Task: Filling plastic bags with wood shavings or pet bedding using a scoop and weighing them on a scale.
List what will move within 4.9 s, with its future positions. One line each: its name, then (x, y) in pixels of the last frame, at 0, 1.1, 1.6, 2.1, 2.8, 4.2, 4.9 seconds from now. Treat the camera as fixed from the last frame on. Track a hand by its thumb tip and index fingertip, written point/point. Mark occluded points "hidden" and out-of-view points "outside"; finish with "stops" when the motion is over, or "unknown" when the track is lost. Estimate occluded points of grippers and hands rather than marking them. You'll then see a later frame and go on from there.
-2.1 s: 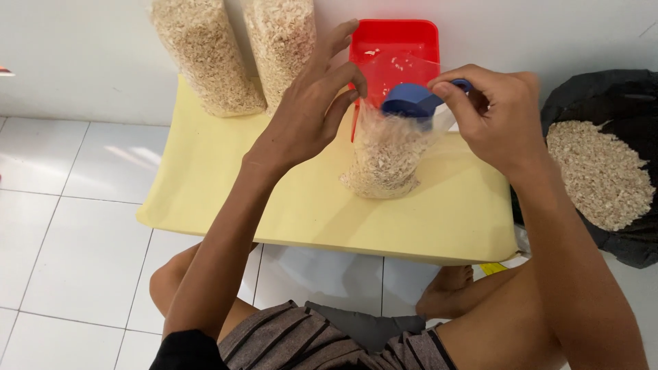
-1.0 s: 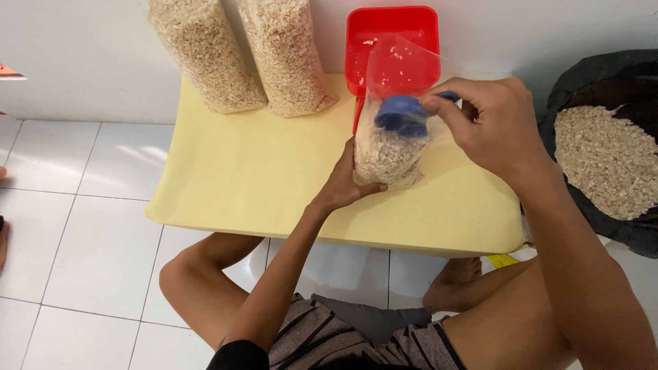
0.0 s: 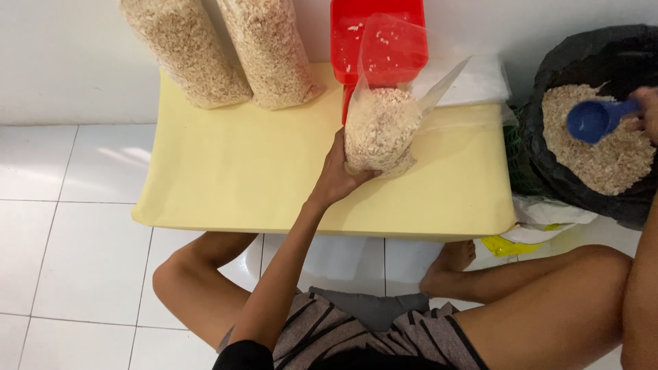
partly filled clear bag of shavings: (383, 118) (388, 118) (387, 117) (393, 108) (388, 110) (384, 114) (391, 111)
left hand: (383, 174)/(355, 125) (386, 179)/(353, 114) (392, 177)/(356, 107) (394, 174)/(359, 101) (382, 176)/(354, 108) (376, 172)/(346, 107) (361, 186)/(350, 206)

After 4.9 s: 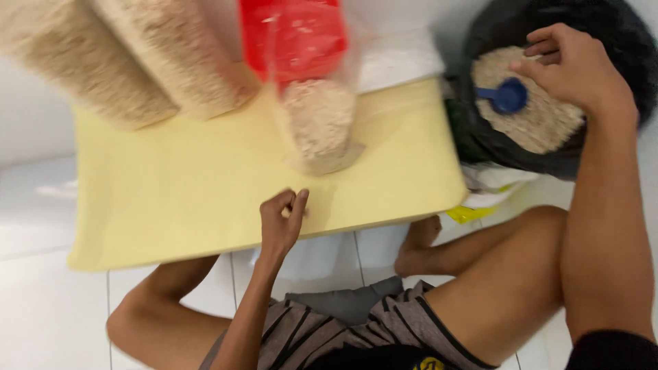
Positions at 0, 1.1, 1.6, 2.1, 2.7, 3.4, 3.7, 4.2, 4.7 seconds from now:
blue plastic scoop: (505, 96) (501, 86) (492, 70) (487, 67) (519, 79) (484, 75) (505, 73) (516, 79) (538, 25)
left hand: (307, 191)/(300, 213) (461, 191)/(493, 133) (462, 193)/(492, 134) (464, 193)/(491, 133) (463, 193)/(491, 133) (463, 192)/(489, 134) (463, 193)/(491, 134) (462, 192)/(490, 134) (481, 182)/(495, 115)
right hand: (516, 71)/(531, 44) (498, 79)/(506, 71) (510, 59)/(512, 44) (502, 51)/(500, 57) (552, 67)/(550, 65) (498, 53)/(490, 58) (540, 56)/(525, 67) (555, 64)/(540, 72) (594, 12)/(577, 8)

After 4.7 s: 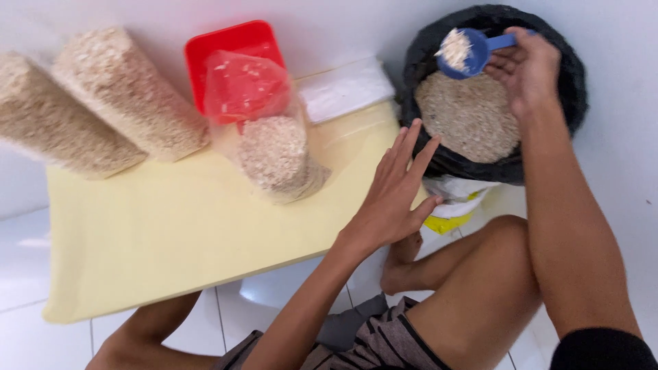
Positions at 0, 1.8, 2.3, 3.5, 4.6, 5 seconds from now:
blue plastic scoop: (472, 50) (241, 70) (496, 27) (430, 93) (468, 130) (476, 116)
left hand: (433, 203)/(435, 140) (142, 127)/(149, 117) (403, 201)/(408, 162) (423, 204)/(441, 150) stops
right hand: (524, 34)/(509, 30) (283, 50)/(271, 37) (528, 45)/(516, 37) (443, 76)/(439, 81) (472, 101)/(470, 114) (502, 80)/(490, 96)

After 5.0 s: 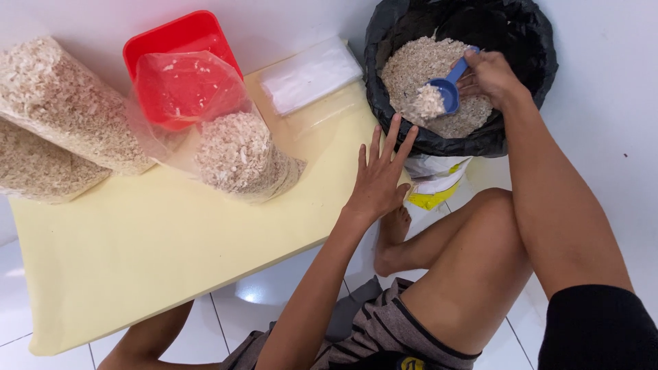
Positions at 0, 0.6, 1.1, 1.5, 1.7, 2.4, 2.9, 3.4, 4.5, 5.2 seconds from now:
blue plastic scoop: (446, 90) (452, 77) (460, 60) (463, 48) (462, 21) (181, 15) (167, 122) (169, 133) (176, 103) (428, 95)
partly filled clear bag of shavings: (231, 145) (231, 145) (231, 145) (231, 145) (231, 145) (231, 145) (232, 157) (226, 160) (256, 137) (249, 143)
left hand: (402, 188)/(413, 129) (399, 189)/(414, 132) (398, 190)/(414, 131) (398, 191)/(412, 134) (395, 189)/(401, 128) (99, 158)/(107, 122) (117, 138)/(119, 140) (125, 134)/(128, 129) (264, 203)/(220, 159) (266, 200)/(230, 166)
right hand: (467, 51)/(457, 69) (488, 40)/(468, 54) (502, 33)/(479, 42) (513, 17)/(490, 24) outside outside (197, 82)/(183, 84) (203, 108)/(191, 110) (242, 81)/(222, 78) (432, 64)/(437, 55)

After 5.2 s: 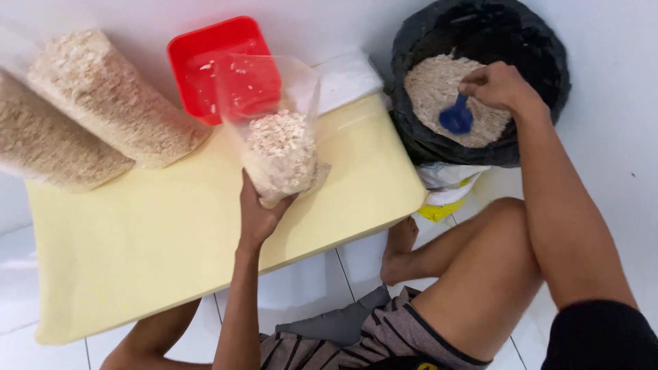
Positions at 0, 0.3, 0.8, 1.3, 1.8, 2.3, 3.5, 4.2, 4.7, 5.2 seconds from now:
blue plastic scoop: (458, 114) (453, 102) (453, 102) (453, 102) (453, 102) (453, 102) (453, 102) (453, 102) (458, 88) (454, 110)
partly filled clear bag of shavings: (279, 142) (276, 137) (286, 145) (282, 136) (280, 132) (273, 127) (267, 141) (265, 135) stops
left hand: (296, 197)/(266, 161) (297, 202)/(257, 159) (296, 214)/(238, 148) (295, 206)/(223, 132) (295, 198)/(232, 142) (291, 188)/(228, 140) (280, 200)/(232, 156) (315, 236)/(306, 223) (434, 189)/(435, 142) (437, 178)/(453, 126)
right hand: (465, 85)/(469, 77) (334, 194)/(325, 113) (307, 216)/(287, 146) (300, 208)/(286, 123) (293, 202)/(282, 142) (286, 191)/(283, 127) (288, 194)/(290, 138) (452, 43)/(452, 40) (444, 106)/(447, 100) (457, 100)/(456, 91)

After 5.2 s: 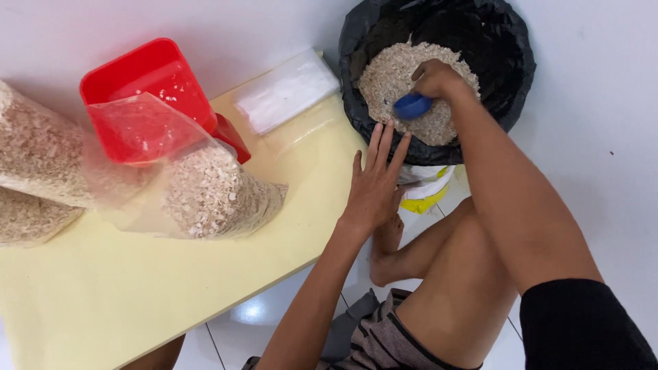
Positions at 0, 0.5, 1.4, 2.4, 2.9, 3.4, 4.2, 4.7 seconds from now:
blue plastic scoop: (413, 104) (434, 105) (431, 100) (429, 71) (438, 54) (401, 0) (51, 155) (48, 190)
partly filled clear bag of shavings: (200, 181) (200, 181) (200, 181) (200, 181) (200, 181) (200, 181) (200, 181) (204, 197)
left hand: (400, 190)/(405, 135) (398, 194)/(406, 136) (393, 195)/(407, 137) (392, 192)/(404, 132) (391, 192)/(405, 133) (332, 239)/(326, 201) (60, 238)/(21, 199) (51, 260)/(46, 258)
right hand: (415, 93)/(414, 82) (427, 100)/(426, 80) (446, 98)/(444, 96) (463, 47)/(454, 47) (481, 35)/(469, 31) outside (125, 94)/(122, 76) (100, 142)/(91, 113)

